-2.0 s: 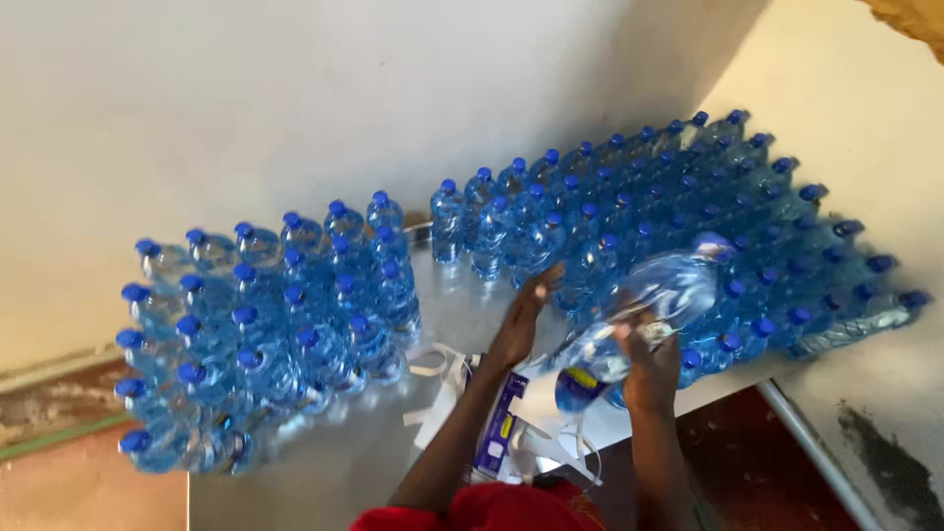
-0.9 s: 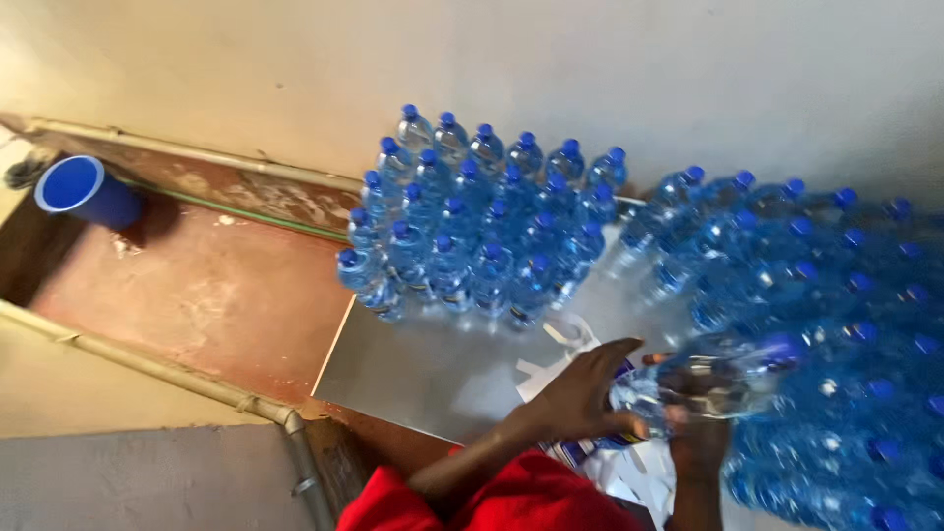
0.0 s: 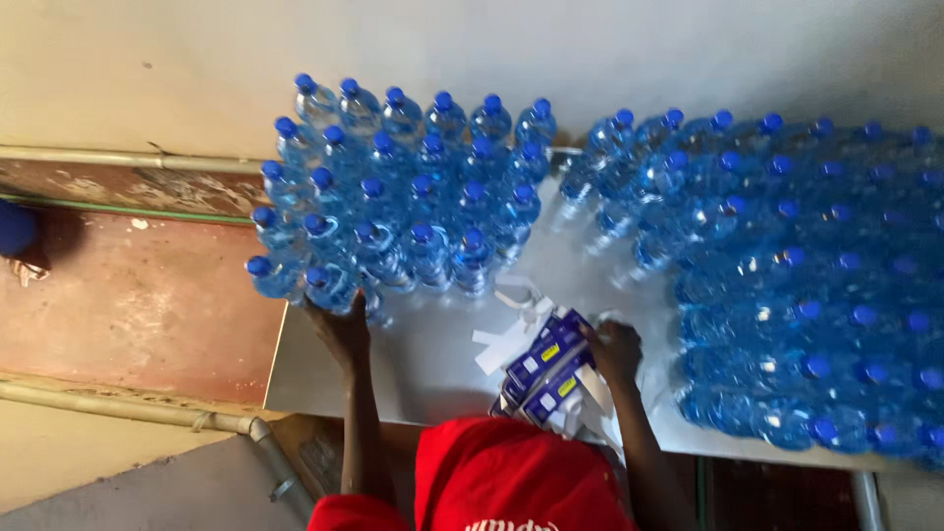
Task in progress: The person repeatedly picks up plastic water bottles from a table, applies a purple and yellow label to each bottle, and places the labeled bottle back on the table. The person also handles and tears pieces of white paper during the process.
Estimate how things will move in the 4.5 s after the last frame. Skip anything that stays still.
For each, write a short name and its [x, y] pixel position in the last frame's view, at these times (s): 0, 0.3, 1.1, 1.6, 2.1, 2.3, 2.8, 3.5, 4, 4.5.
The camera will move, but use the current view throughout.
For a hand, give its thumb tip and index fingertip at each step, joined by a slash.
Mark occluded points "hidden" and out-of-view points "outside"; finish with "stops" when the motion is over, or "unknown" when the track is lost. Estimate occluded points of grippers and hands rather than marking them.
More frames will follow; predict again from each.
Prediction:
purple and yellow label: [549, 353] [560, 350] [648, 330] [639, 376] [646, 395] [665, 391] [658, 416] [649, 358] [669, 354] [701, 339]
left hand: [364, 287]/[298, 282] [389, 321]/[349, 316] [650, 327]/[643, 324] [661, 348]/[659, 352] [658, 366]/[658, 368] [662, 369]/[660, 376] [671, 387]/[670, 395] [636, 324]/[635, 323] [654, 326]/[654, 326] [591, 289]/[573, 272]
right hand: [572, 325]/[594, 332] [582, 321]/[590, 320] [693, 358]/[710, 334] [676, 373]/[670, 369] [698, 388]/[689, 381] [695, 390]/[688, 381] [685, 401]/[679, 395] [664, 392]/[652, 395] [656, 383]/[650, 392] [736, 405]/[740, 393]

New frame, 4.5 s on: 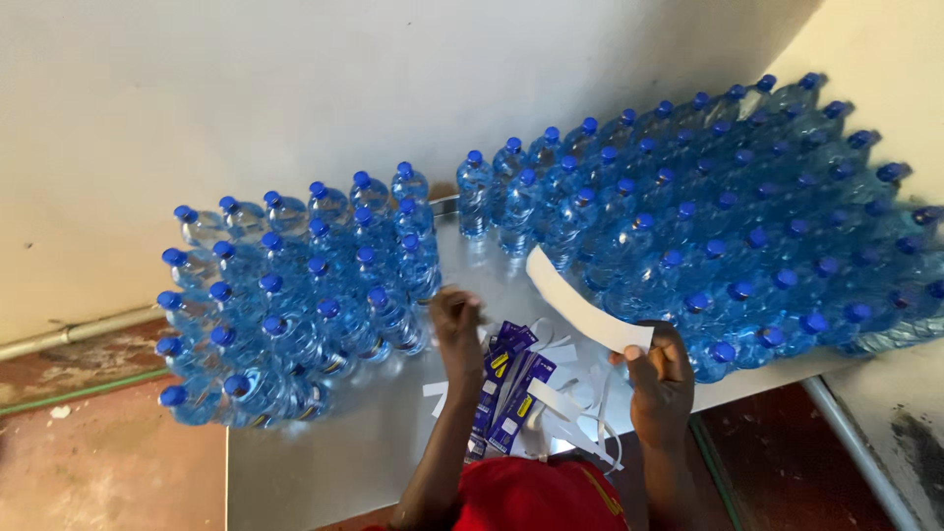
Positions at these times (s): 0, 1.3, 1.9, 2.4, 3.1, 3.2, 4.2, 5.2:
purple and yellow label: [581, 313] [583, 353] [592, 323] [589, 356] [704, 340] [741, 354] [598, 310] [629, 345]
white backing paper strip: hidden hidden hidden hidden [612, 443] [643, 461] hidden hidden
left hand: [482, 304]/[466, 296] [558, 347]/[566, 345] [569, 319]/[569, 314] [600, 351]/[598, 345] [636, 425]/[633, 404] [665, 460]/[628, 455] [588, 290]/[595, 281] [602, 233]/[561, 204]
right hand: [628, 358]/[629, 346] [611, 359]/[625, 340] [644, 406]/[645, 385] [606, 365]/[600, 357] [740, 352]/[744, 341] [775, 363]/[786, 352] [617, 373]/[673, 333] [650, 346]/[657, 343]

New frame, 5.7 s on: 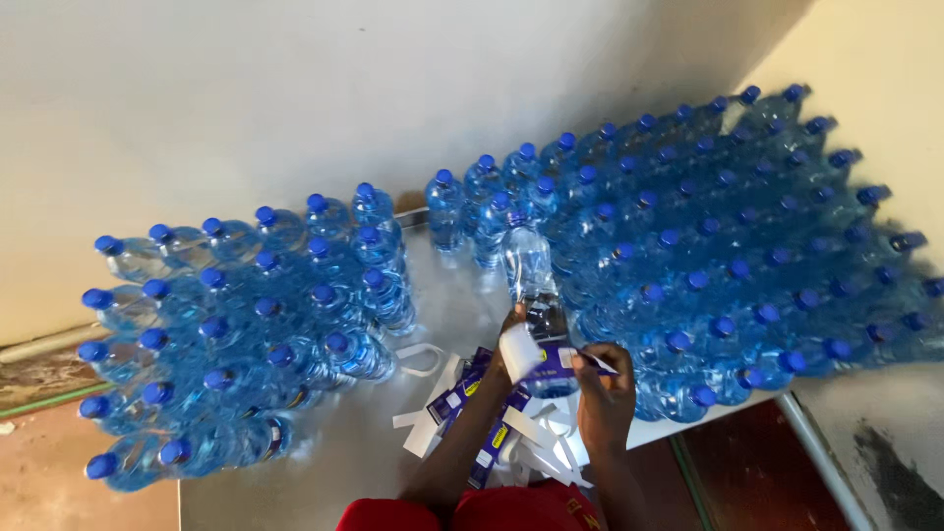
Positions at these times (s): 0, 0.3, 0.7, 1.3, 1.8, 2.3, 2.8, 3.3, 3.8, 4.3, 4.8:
clear blue water bottle with blue cap: [534, 302] [529, 296] [531, 308] [530, 310] [530, 314] [527, 337] [501, 356] [593, 403] [667, 380] [597, 414] [550, 419]
purple and yellow label: [543, 357] [542, 380] [551, 399] [552, 397] [551, 402] [531, 429] [505, 420] [546, 473] [568, 394] [532, 483] [509, 492]
left hand: [519, 300]/[533, 301] [512, 321]/[546, 313] [514, 342]/[540, 311] [513, 346]/[533, 305] [512, 352]/[539, 315] [495, 365]/[548, 340] [465, 356]/[545, 361] [561, 390]/[587, 382] [603, 463]/[576, 387] [525, 451]/[552, 432] [480, 440]/[531, 413]
right hand: [580, 367]/[592, 360] [596, 382]/[612, 381] [611, 399]/[626, 395] [620, 402]/[638, 406] [612, 402]/[631, 406] [595, 404]/[587, 382] [587, 414]/[568, 383] [609, 394]/[604, 341] [687, 373]/[729, 350] [642, 435]/[610, 345] [622, 422]/[535, 361]

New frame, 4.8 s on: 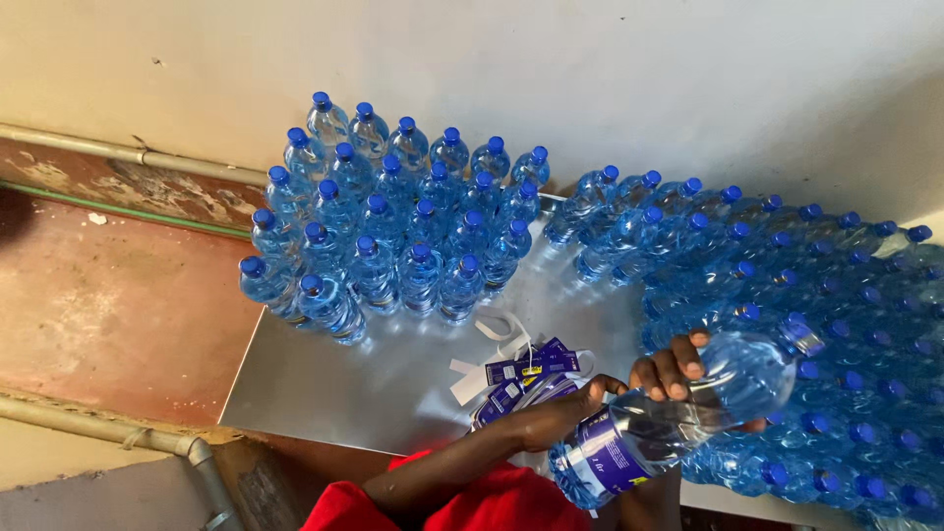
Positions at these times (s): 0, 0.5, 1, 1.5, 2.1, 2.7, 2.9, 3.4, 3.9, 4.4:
clear blue water bottle with blue cap: [681, 410] [552, 375] [384, 316] [398, 314] stops
purple and yellow label: [608, 454] [535, 416] hidden hidden hidden hidden hidden hidden hidden hidden
purple and yellow label: hidden hidden [530, 377] [546, 366] [654, 375] [651, 418] [656, 440] [648, 401] [693, 380] [697, 411]
left hand: [604, 398]/[633, 406] [493, 367]/[493, 334] [416, 323]/[368, 313] [435, 353]/[402, 340] [650, 368]/[643, 370] [674, 405]/[665, 412] [677, 400]/[668, 411] [633, 347]/[639, 358] [602, 354]/[598, 350] [693, 398]/[679, 400]
right hand: [763, 440]/[705, 350] [543, 411]/[551, 334] [511, 336]/[522, 312] [582, 351]/[583, 353] [682, 398]/[678, 384] [687, 414]/[681, 411] [695, 414]/[684, 412] [667, 425]/[667, 396] [736, 427]/[778, 409] [723, 441]/[706, 439]

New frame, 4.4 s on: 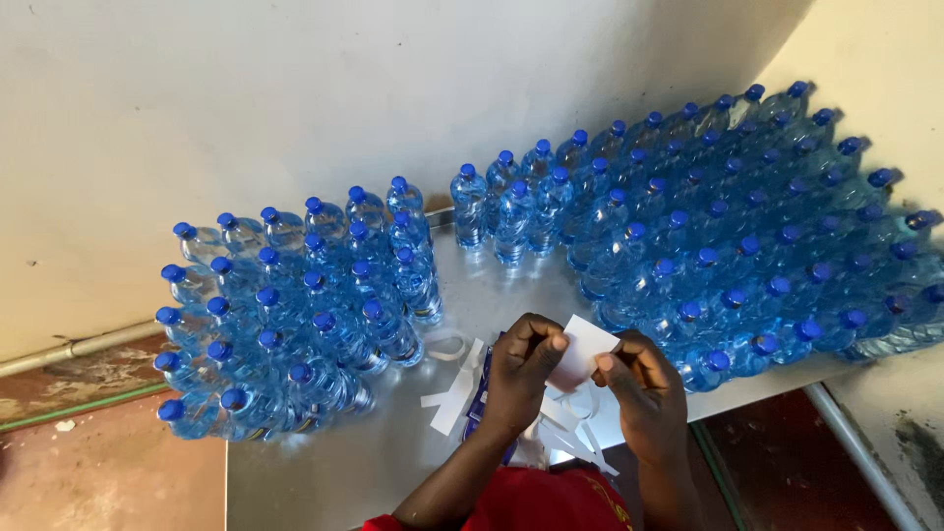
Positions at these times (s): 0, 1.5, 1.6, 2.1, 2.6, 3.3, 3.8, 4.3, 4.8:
purple and yellow label: [583, 351] [572, 383] [574, 389] [573, 373] [581, 358] [588, 359] [576, 339] [577, 359] [573, 388]
left hand: [565, 344]/[562, 350] [572, 367]/[577, 374] [576, 365]/[580, 375] [574, 363]/[579, 373] [569, 350]/[574, 355] [571, 358]/[575, 365] [566, 347]/[568, 351] [570, 359]/[570, 363] [573, 363]/[578, 355]
right hand: [607, 367]/[600, 371] [598, 369]/[594, 371] [597, 369]/[594, 369] [594, 363]/[592, 362] [607, 356]/[608, 345] [606, 363]/[598, 349] [588, 359]/[605, 328] [599, 354]/[591, 352] [590, 348]/[587, 342]

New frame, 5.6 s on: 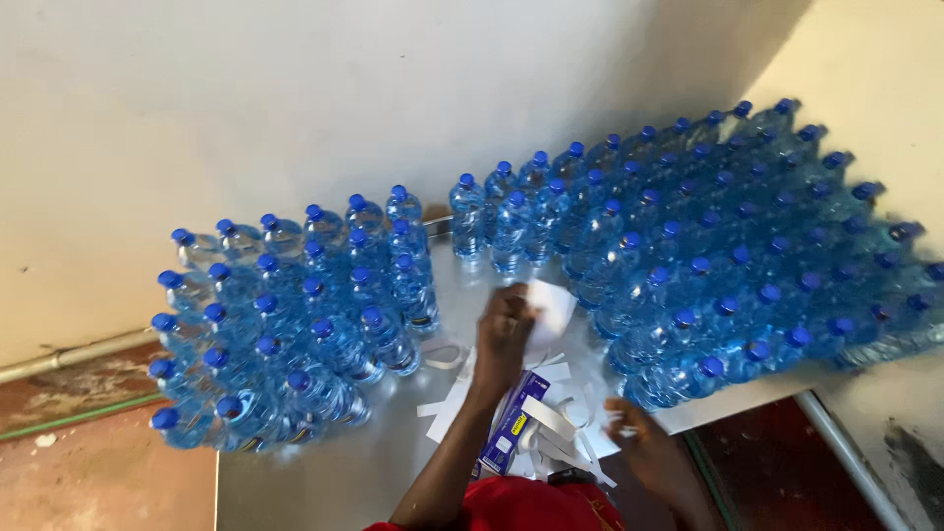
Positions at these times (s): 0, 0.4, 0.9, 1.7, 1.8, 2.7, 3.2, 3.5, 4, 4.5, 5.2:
clear blue water bottle with blue cap: [646, 339] [646, 339] [646, 339] [646, 339] [646, 339] [646, 339] [666, 328] [627, 326] [589, 299] [603, 310] [608, 326]
purple and yellow label: [547, 313] [598, 374] [605, 370] [836, 405] [854, 413] [637, 398] [727, 473] [648, 407] [584, 388] [594, 397] [587, 404]
white backing paper strip: hidden hidden [568, 345] [672, 483] [654, 512] hidden hidden hidden hidden hidden hidden
left hand: [536, 316]/[533, 303] [602, 376]/[604, 354] [546, 333]/[560, 342] [660, 490]/[653, 476] [639, 497]/[682, 462] [660, 406]/[673, 356] [693, 354]/[662, 302] [637, 337]/[620, 314] [581, 271]/[596, 269] [590, 282]/[614, 281] [581, 291]/[615, 290]
right hand: [606, 439]/[609, 411] [613, 373]/[610, 363] [627, 376]/[623, 370] [897, 427]/[905, 433] [920, 447]/[932, 443] [675, 399]/[674, 394] [752, 467]/[767, 463] [687, 430]/[693, 438] [628, 394]/[636, 398] [640, 408]/[650, 412] [644, 401]/[641, 390]

